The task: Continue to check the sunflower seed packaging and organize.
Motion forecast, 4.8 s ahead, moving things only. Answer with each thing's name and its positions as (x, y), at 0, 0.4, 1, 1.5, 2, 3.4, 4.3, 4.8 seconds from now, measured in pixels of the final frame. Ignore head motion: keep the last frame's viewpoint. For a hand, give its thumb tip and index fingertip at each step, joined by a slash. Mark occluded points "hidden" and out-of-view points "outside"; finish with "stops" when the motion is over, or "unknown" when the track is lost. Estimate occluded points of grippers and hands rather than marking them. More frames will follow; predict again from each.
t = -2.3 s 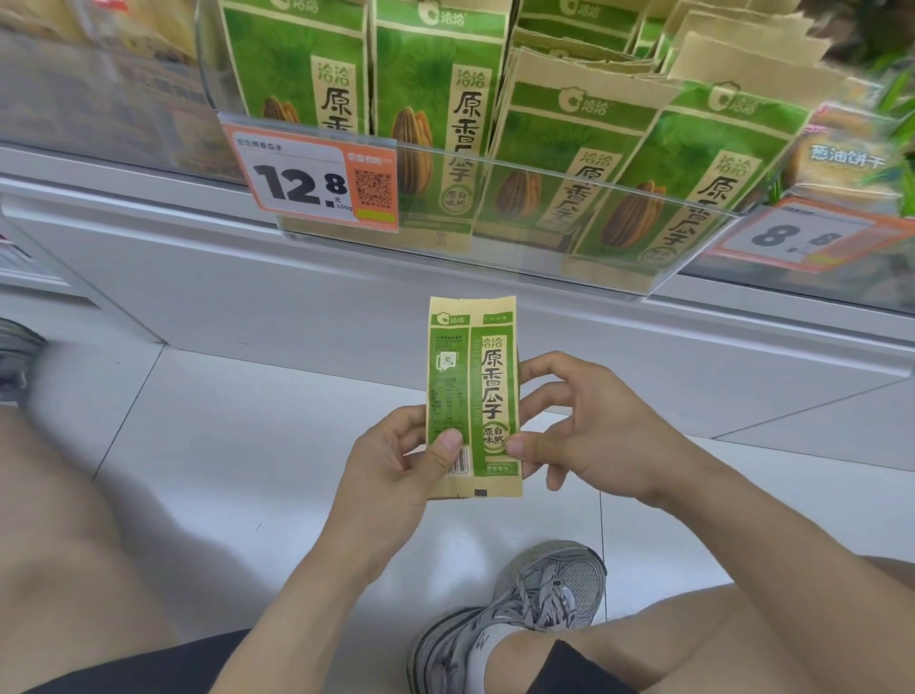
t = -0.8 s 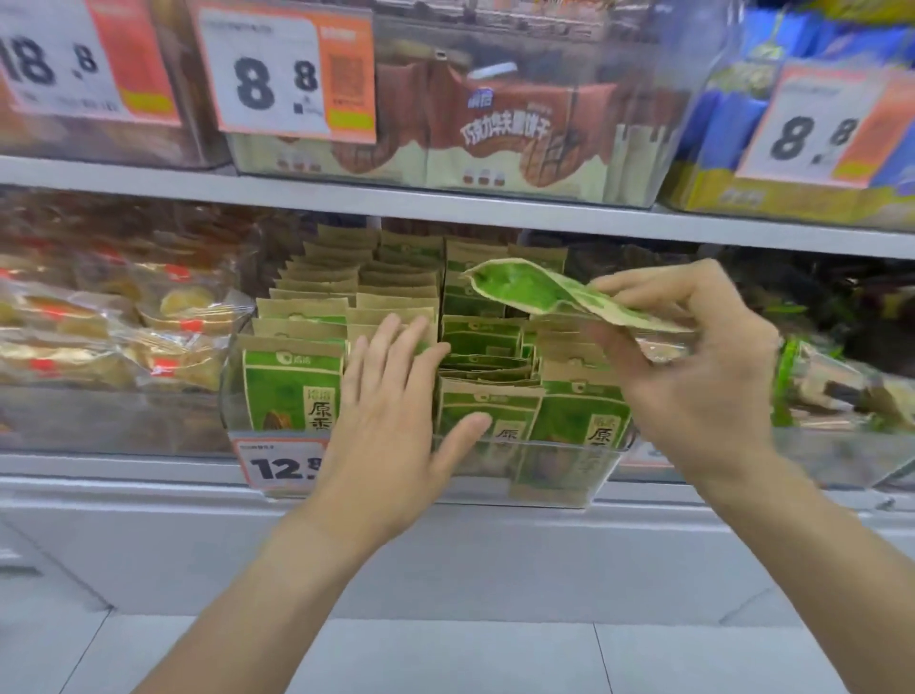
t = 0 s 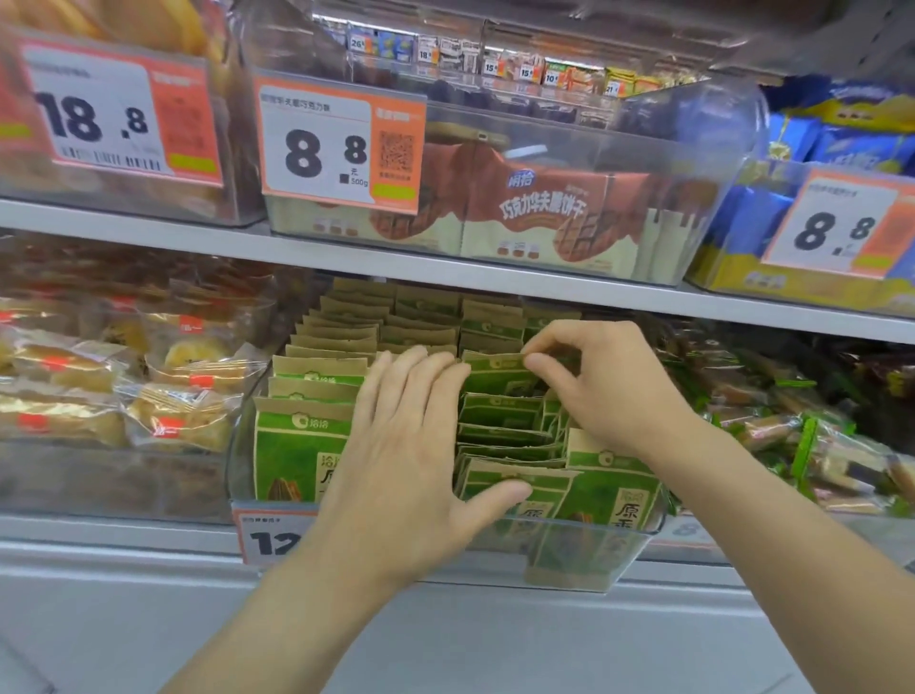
green sunflower seed packet: hidden hidden hidden hidden (538, 393) outside outside outside
left hand: (530, 480)/(469, 371) (536, 470)/(476, 363) (533, 463)/(482, 377) (528, 462)/(486, 376) (514, 434)/(482, 344) outside outside outside
right hand: (527, 355)/(517, 355) (510, 338)/(516, 362) (534, 348)/(515, 339) (538, 340)/(518, 336) (608, 387)/(599, 403) outside outside outside

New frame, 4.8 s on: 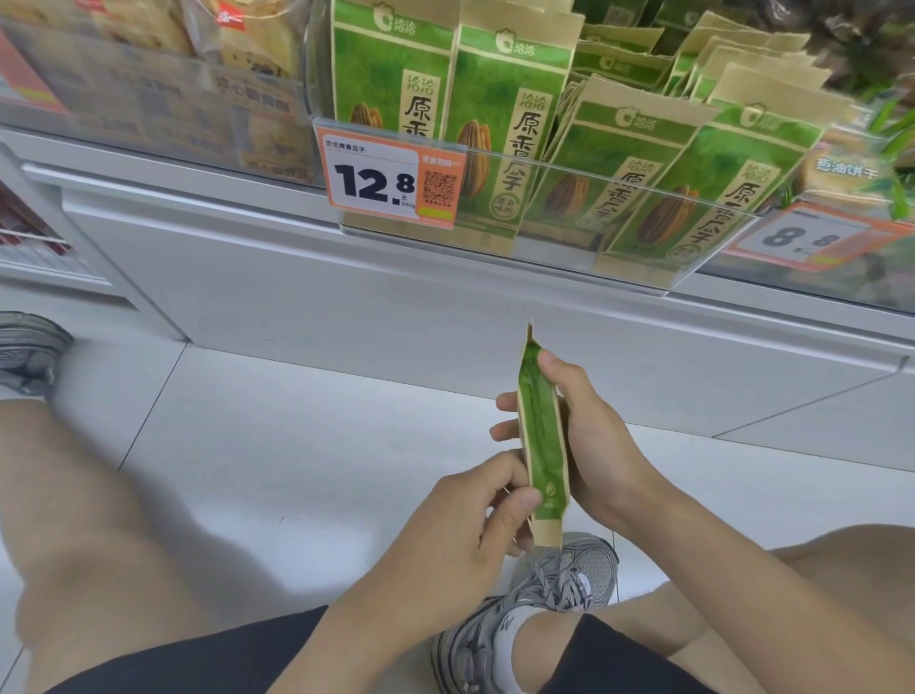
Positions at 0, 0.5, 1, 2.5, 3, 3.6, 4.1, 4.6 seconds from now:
green sunflower seed packet: (542, 436) (514, 423) (467, 485) (444, 486) (451, 478) (468, 442) (467, 464) (439, 446)
left hand: (532, 483)/(534, 510) (496, 456)/(493, 431) (484, 418)/(483, 389) (416, 402)/(462, 400) (425, 408)/(486, 419) (458, 415)/(449, 384) (442, 402)/(492, 414) (370, 391)/(453, 398)
right hand: (531, 348)/(509, 382) (521, 356)/(538, 355) (484, 386)/(477, 421) (455, 510)/(422, 424) (471, 543)/(420, 412) (494, 455)/(472, 396) (490, 432)/(481, 363) (501, 497)/(451, 407)

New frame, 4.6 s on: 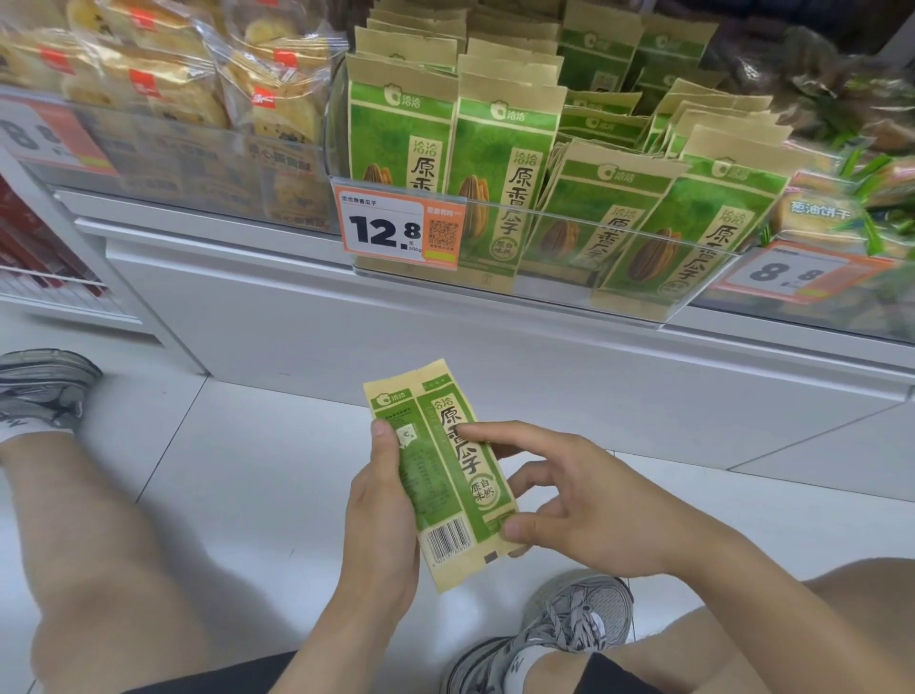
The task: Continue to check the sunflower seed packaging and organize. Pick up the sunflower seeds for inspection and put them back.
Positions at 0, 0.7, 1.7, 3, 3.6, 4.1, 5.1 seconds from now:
green sunflower seed packet: (443, 474) (548, 427) (691, 29) (598, 69) hidden hidden hidden
green sunflower seed packet: hidden hidden hidden hidden hidden (599, 53) (795, 57)
left hand: (378, 420)/(457, 427) (506, 450)/(506, 360) (606, 171)/(560, 81) (599, 172)/(557, 91) (596, 173)/(556, 95) (598, 169)/(556, 96) (706, 103)/(687, 20)
right hand: (503, 524)/(454, 435) (558, 422)/(537, 401) (697, 51)/(711, 8) (632, 83)/(625, 77) (620, 74)/(631, 36) (613, 82)/(632, 28) outside

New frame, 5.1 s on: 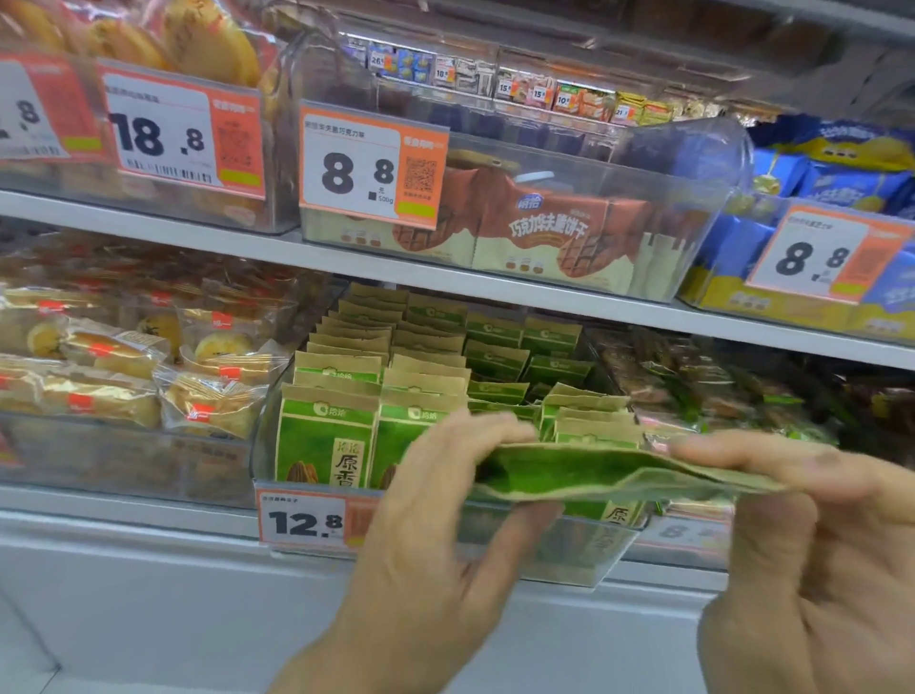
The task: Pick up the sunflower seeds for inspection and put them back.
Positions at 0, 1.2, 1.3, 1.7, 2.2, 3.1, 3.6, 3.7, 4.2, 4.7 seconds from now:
green sunflower seed packet: (615, 472) outside outside outside outside outside outside outside outside outside
left hand: (562, 497)/(539, 417) outside outside outside outside outside outside outside outside outside
right hand: (784, 465)/(747, 444) outside outside outside outside outside outside outside outside outside

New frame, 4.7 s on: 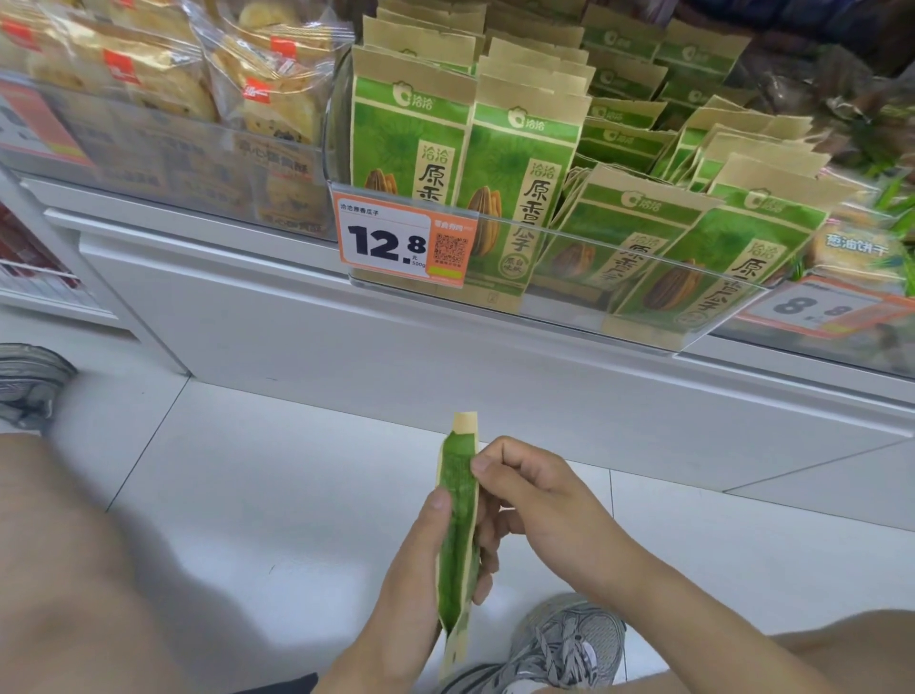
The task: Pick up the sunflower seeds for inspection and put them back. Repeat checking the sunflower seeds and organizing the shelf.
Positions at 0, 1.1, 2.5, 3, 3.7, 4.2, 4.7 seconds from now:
green sunflower seed packet: (457, 532) (445, 500) (466, 470) (773, 292) (706, 84) (642, 81) (629, 76)
left hand: (450, 482)/(495, 526) (400, 461)/(443, 476) (496, 508)/(498, 498) (631, 273)/(585, 183) (629, 197)/(564, 186) (624, 202)/(557, 194) (626, 198)/(555, 190)
right hand: (472, 460)/(475, 496) (448, 541)/(452, 420) (482, 495)/(495, 394) (754, 333)/(782, 305) (759, 129)/(754, 50) (687, 41)/(665, 42) (673, 56)/(653, 39)

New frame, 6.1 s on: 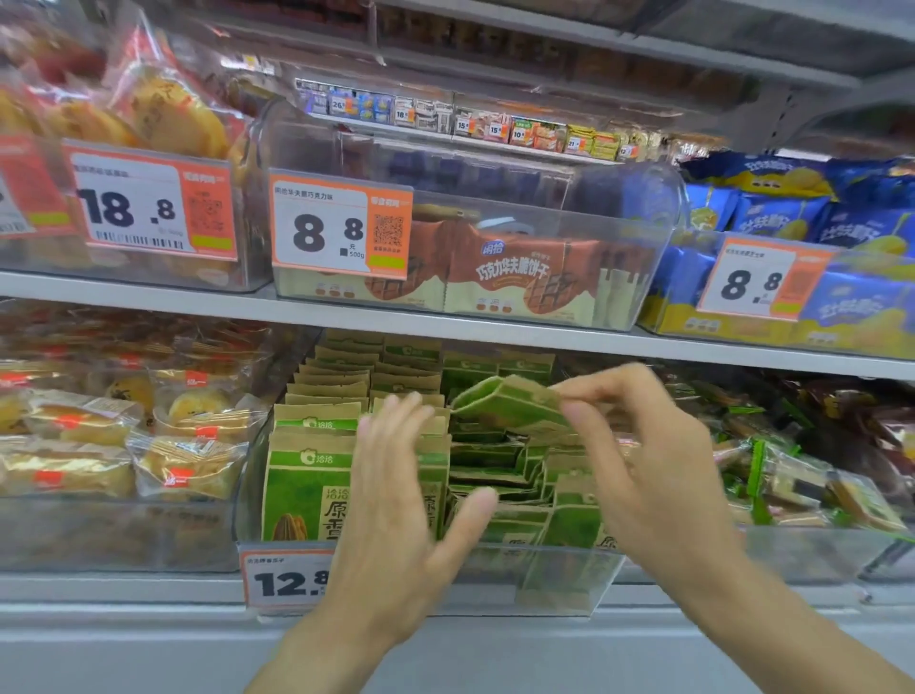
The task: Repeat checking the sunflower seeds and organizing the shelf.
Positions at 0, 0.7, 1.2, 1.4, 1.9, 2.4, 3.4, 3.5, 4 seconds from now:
green sunflower seed packet: (515, 405) outside outside outside outside outside outside outside outside
left hand: (492, 483)/(439, 405) outside outside outside outside outside outside outside outside
right hand: (568, 398)/(562, 395) outside outside outside outside outside outside outside outside

